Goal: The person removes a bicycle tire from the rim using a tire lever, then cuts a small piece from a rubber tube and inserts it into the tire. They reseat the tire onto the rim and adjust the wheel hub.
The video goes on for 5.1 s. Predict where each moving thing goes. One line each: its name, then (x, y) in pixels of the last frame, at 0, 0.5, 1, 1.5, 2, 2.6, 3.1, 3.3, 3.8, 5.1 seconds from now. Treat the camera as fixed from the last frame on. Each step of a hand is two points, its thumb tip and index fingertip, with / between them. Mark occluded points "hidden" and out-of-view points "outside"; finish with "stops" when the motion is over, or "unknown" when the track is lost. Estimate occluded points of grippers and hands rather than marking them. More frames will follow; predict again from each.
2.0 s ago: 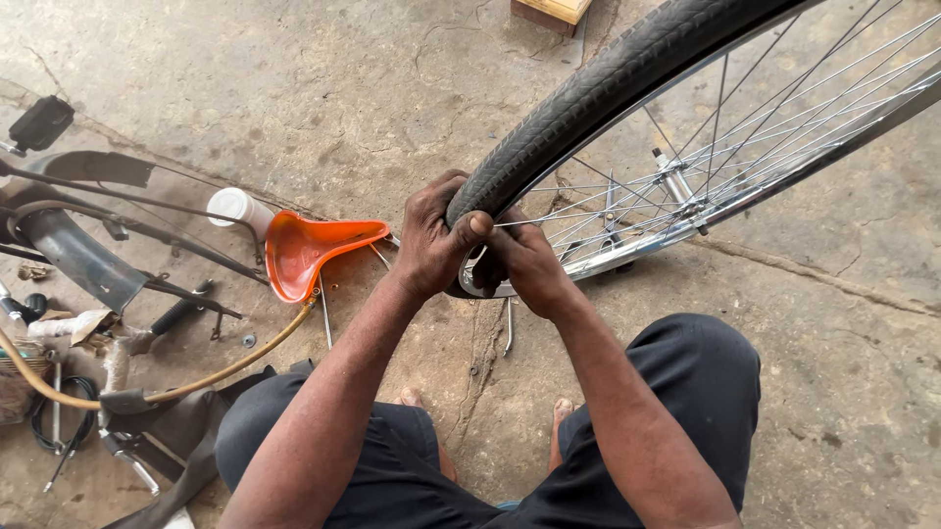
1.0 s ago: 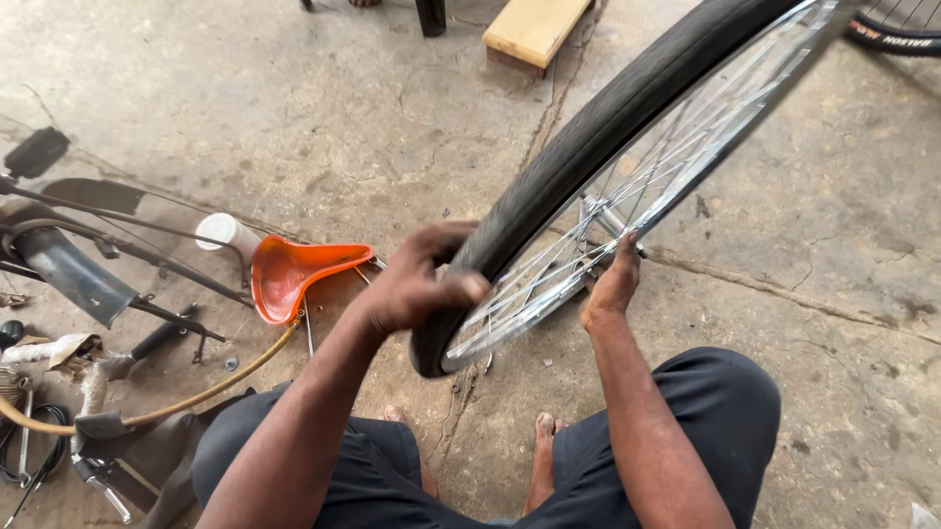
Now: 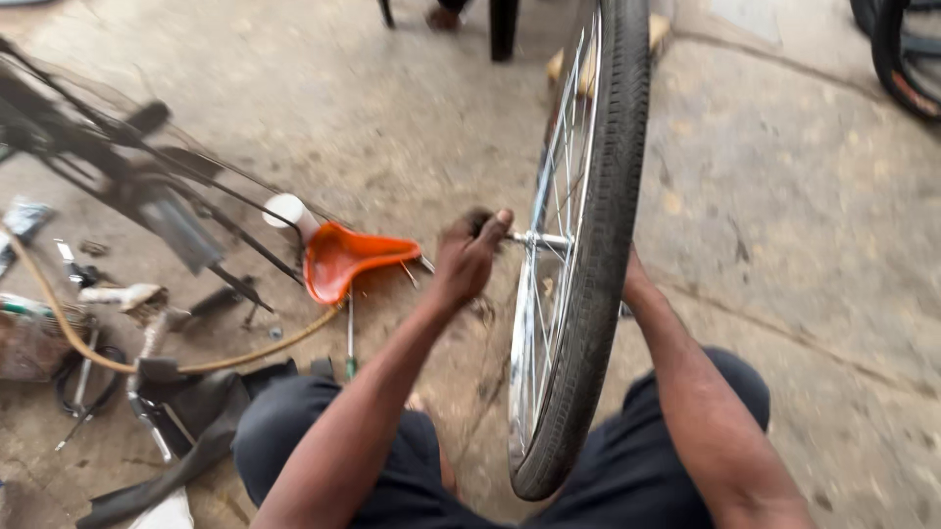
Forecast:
spoked bicycle wheel with black tire: (581, 242) (573, 278) (512, 270) (574, 289) (583, 285) (596, 292) (560, 286) (558, 290) (536, 282) (558, 283)
left hand: (502, 218)/(502, 236) (510, 250)/(501, 272) (496, 257)/(493, 268) (506, 272)/(502, 285) (488, 231)/(504, 235) (513, 277)/(513, 275) (509, 252)/(502, 272) (504, 269)/(495, 281) (501, 249)/(487, 258) (511, 252)/(500, 274)
right hand: (578, 235)/(574, 228) (587, 253)/(582, 259) (580, 241)/(567, 259) (574, 307)/(576, 304) (579, 310)/(580, 306) (586, 314)/(588, 309) (566, 304)/(568, 298) (562, 311)/(566, 304) (572, 299)/(570, 309) (563, 304)/(570, 299)

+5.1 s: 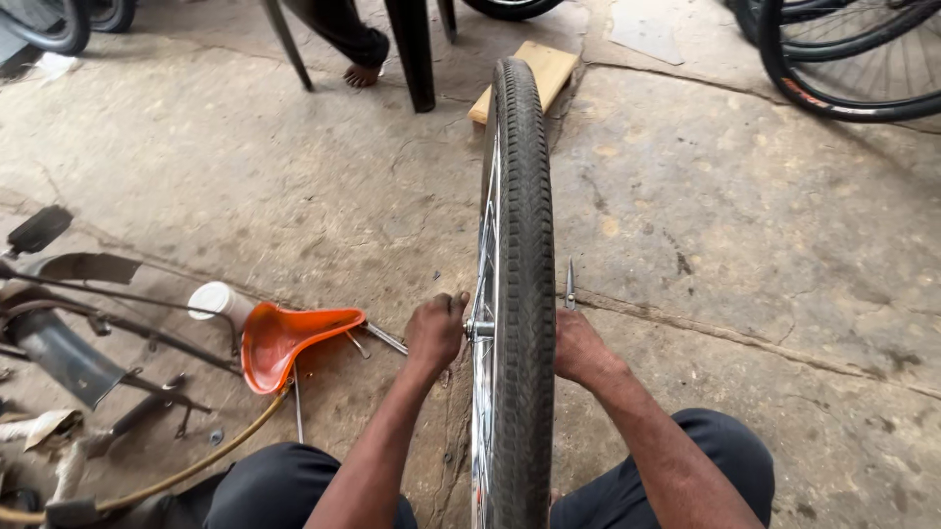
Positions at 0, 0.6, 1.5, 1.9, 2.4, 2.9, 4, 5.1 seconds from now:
spoked bicycle wheel with black tire: (515, 323) (524, 330) (523, 331) (523, 330) (519, 335) (512, 328) (551, 327) (552, 319)
left hand: (462, 300)/(455, 323) (461, 318)/(453, 325) (462, 322)/(453, 331) (455, 317)/(447, 321) (457, 314)/(451, 323) (449, 299)/(443, 320) (464, 306)/(461, 326) (465, 307)/(467, 325)
right hand: (522, 345)/(529, 337) (530, 346)/(533, 338) (528, 350)/(533, 339) (533, 346)/(534, 336) (528, 346)/(533, 342) (519, 341)/(527, 340) (547, 349)/(550, 343) (553, 343)/(557, 340)

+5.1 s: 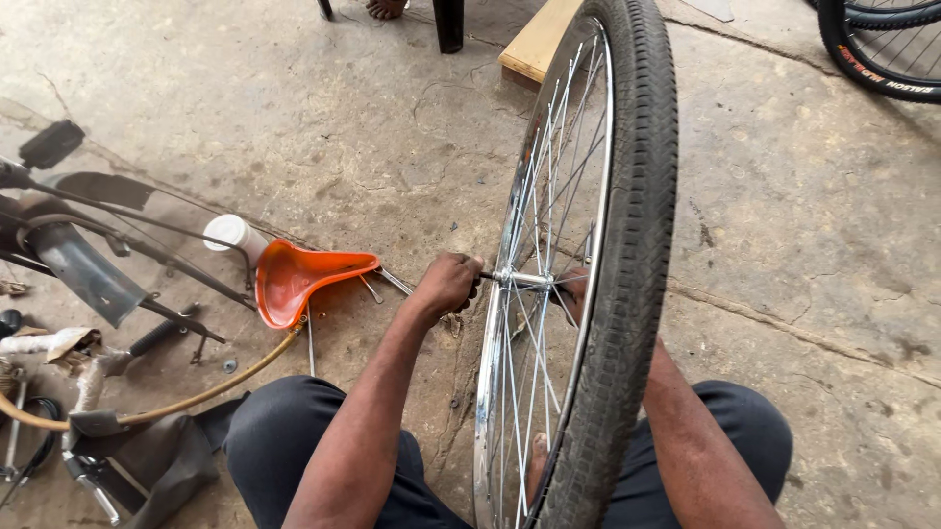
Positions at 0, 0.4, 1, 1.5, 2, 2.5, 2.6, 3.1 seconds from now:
spoked bicycle wheel with black tire: (566, 281) (556, 280) (555, 283) (550, 282) (534, 287) (539, 291) (537, 289) (525, 290)
left hand: (479, 262)/(479, 280) (477, 262)/(480, 268) (485, 266)/(487, 270) (472, 261)/(476, 271) (474, 265)/(471, 292) (474, 266)/(467, 295) (472, 265)/(471, 293) (470, 266)/(460, 294)
right hand: (565, 304)/(568, 302) (561, 310)/(563, 309) (558, 306)/(559, 308) (560, 295)/(560, 299) (545, 298)/(545, 301) (559, 282)/(550, 285) (552, 295)/(547, 300) (566, 278)/(555, 275)

